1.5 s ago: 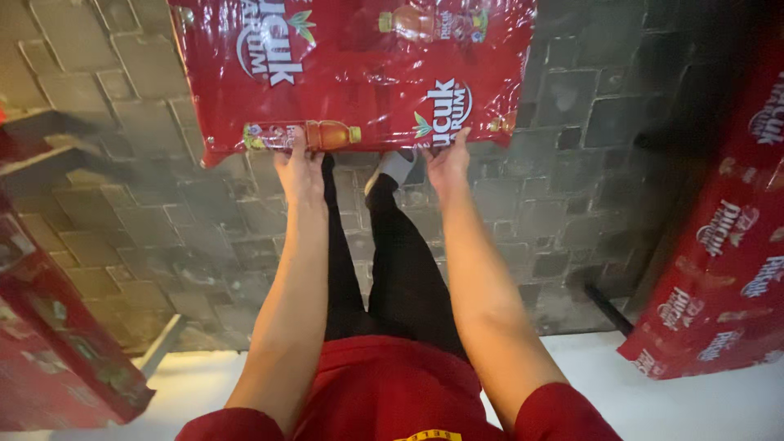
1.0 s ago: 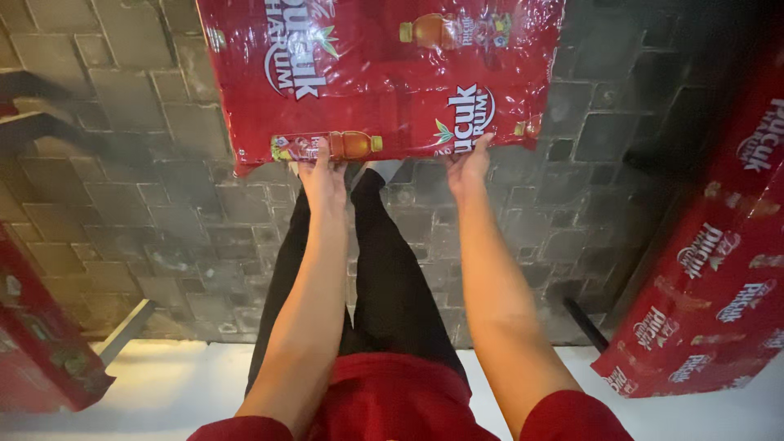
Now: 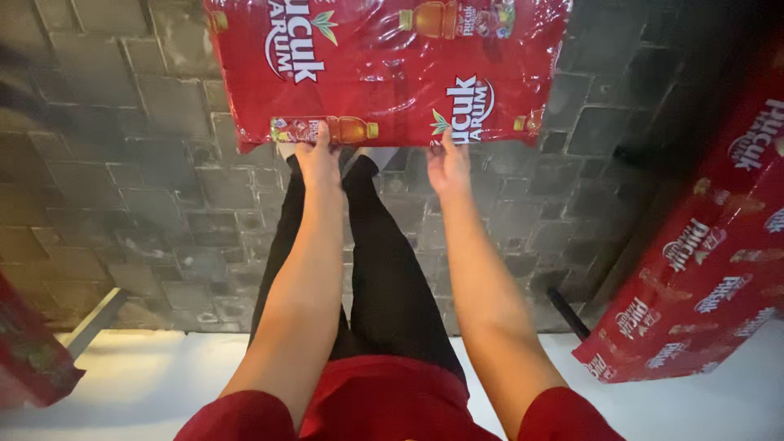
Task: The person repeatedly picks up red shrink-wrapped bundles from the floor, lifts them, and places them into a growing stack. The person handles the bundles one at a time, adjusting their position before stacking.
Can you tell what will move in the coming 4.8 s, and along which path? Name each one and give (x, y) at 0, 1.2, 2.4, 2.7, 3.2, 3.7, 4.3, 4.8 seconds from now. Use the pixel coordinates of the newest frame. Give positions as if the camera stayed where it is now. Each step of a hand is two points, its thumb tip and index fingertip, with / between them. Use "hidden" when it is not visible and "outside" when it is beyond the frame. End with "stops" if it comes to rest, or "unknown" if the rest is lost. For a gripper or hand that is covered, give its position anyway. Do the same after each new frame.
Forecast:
table covered in red Teh Pucuk Harum plastic wrap: (387, 64) (339, 86) (314, 88) (318, 96) (358, 109) (395, 114) (403, 133) (405, 144)
left hand: (323, 124)/(320, 121) (250, 138)/(246, 130) (236, 144)/(227, 137) (243, 155)/(236, 150) (297, 183)/(285, 172) (342, 200)/(327, 185) (350, 208)/(344, 198) (353, 209)/(346, 200)
right hand: (449, 129)/(454, 122) (375, 171)/(381, 162) (380, 177)/(365, 171) (387, 178)/(376, 176) (439, 181)/(427, 176) (472, 177)/(457, 174) (478, 187)/(464, 184) (476, 192)/(463, 185)

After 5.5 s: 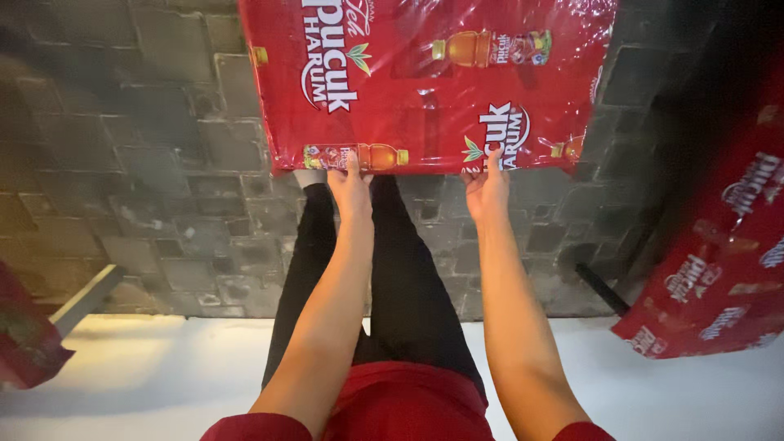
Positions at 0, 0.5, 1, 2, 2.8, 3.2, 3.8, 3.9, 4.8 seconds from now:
table covered in red Teh Pucuk Harum plastic wrap: (426, 76) (372, 95) (331, 94) (323, 120) (386, 146) (398, 161) (383, 162) (383, 166) (360, 177)
left hand: (350, 153)/(346, 148) (286, 145)/(281, 136) (239, 145)/(232, 133) (253, 169)/(239, 158) (328, 207)/(316, 194) (341, 212)/(327, 201) (321, 208)/(315, 202) (321, 208)/(315, 202) (286, 216)/(278, 207)
right hand: (499, 148)/(487, 147) (435, 168)/(427, 160) (387, 183)/(381, 170) (401, 188)/(383, 177) (475, 192)/(452, 181) (481, 196)/(460, 186) (448, 207)/(429, 202) (446, 209)/(429, 205) (401, 240)/(398, 230)

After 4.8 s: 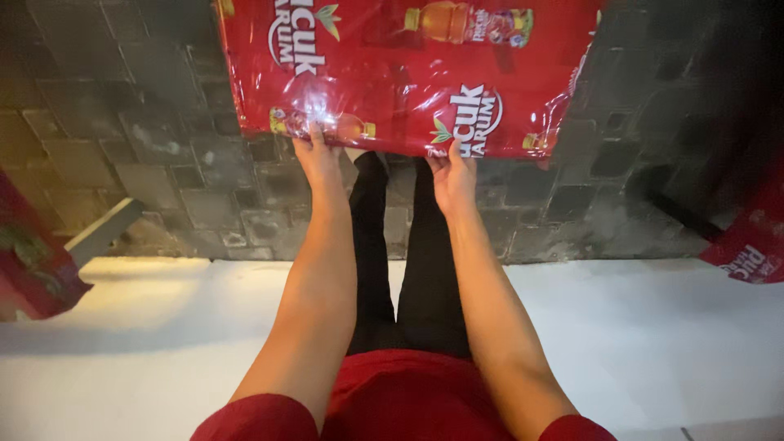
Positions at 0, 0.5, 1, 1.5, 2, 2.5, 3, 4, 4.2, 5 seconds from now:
table covered in red Teh Pucuk Harum plastic wrap: (404, 66) (362, 81) (355, 89) (356, 99) (424, 114) (483, 133) (454, 139) (471, 60) stops
left hand: (314, 126)/(304, 118) (286, 127)/(278, 118) (278, 126)/(270, 119) (278, 134)/(270, 128) (324, 158)/(309, 148) (372, 176)/(357, 166) (366, 176)/(351, 171) (386, 169)/(386, 165) (392, 170)/(394, 167) (488, 182)/(489, 178)
right hand: (458, 141)/(452, 132) (426, 153)/(423, 142) (418, 154)/(410, 145) (435, 150)/(413, 143) (485, 149)/(465, 142) (527, 149)/(506, 146) (500, 165)/(478, 162) (471, 191)/(467, 187) (473, 204)/(467, 200) (569, 217)/(556, 213)

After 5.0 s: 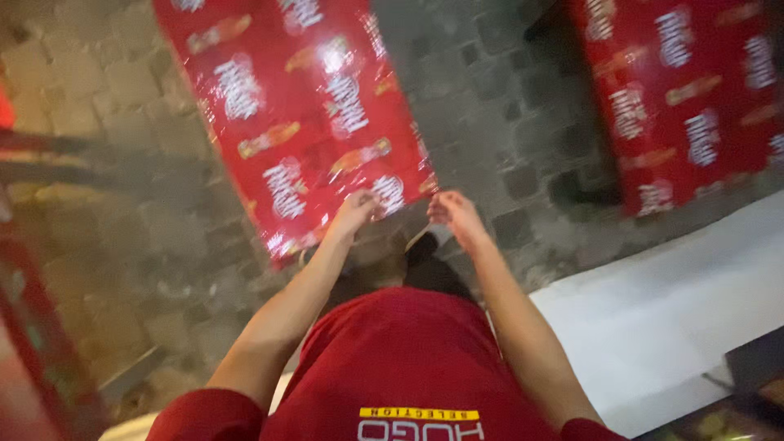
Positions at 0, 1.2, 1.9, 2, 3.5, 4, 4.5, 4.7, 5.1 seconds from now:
table covered in red Teh Pucuk Harum plastic wrap: (300, 104) (300, 104) (300, 104) (300, 104) (320, 108) (318, 104) (323, 107) (320, 114) (324, 104)
left hand: (379, 195)/(382, 194) (457, 125)/(459, 125) (405, 57)/(408, 56) (392, 67)/(394, 66) (407, 180)/(422, 196) (414, 178)/(421, 185) (407, 187)/(413, 192) (400, 198)/(407, 202) (395, 196)/(401, 201)
right hand: (442, 195)/(435, 197) (490, 116)/(481, 123) (438, 48)/(433, 59) (422, 52)/(419, 62) (372, 114)/(371, 117) (372, 107)/(371, 111) (369, 107)/(368, 115) (365, 116)/(364, 125) (364, 115)/(362, 123)

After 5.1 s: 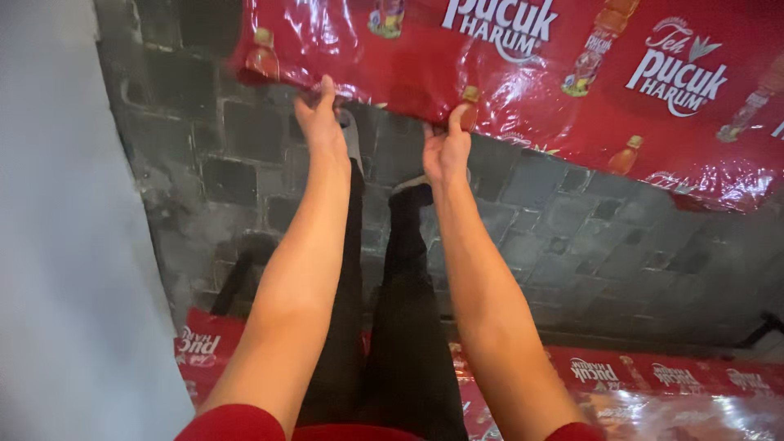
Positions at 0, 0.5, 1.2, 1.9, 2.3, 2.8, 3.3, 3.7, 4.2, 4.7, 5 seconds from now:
table covered in red Teh Pucuk Harum plastic wrap: (524, 59) (549, 68) (594, 28) outside outside (609, 1) (614, 9) (620, 17) (640, 12) (643, 3) outside
left hand: (327, 78)/(319, 82) (360, 107)/(355, 108) (389, 86)/(380, 79) (379, 45)/(358, 61) (397, 50)/(379, 70) (432, 68)/(414, 87) (446, 90)/(432, 107) (440, 96)/(428, 112) (452, 109)/(442, 127) (451, 102)/(442, 120) (445, 77)/(432, 95)
right hand: (466, 105)/(459, 92) (477, 121)/(471, 114) (455, 109)/(477, 95) outside outside outside outside (487, 1)/outside outside outside outside

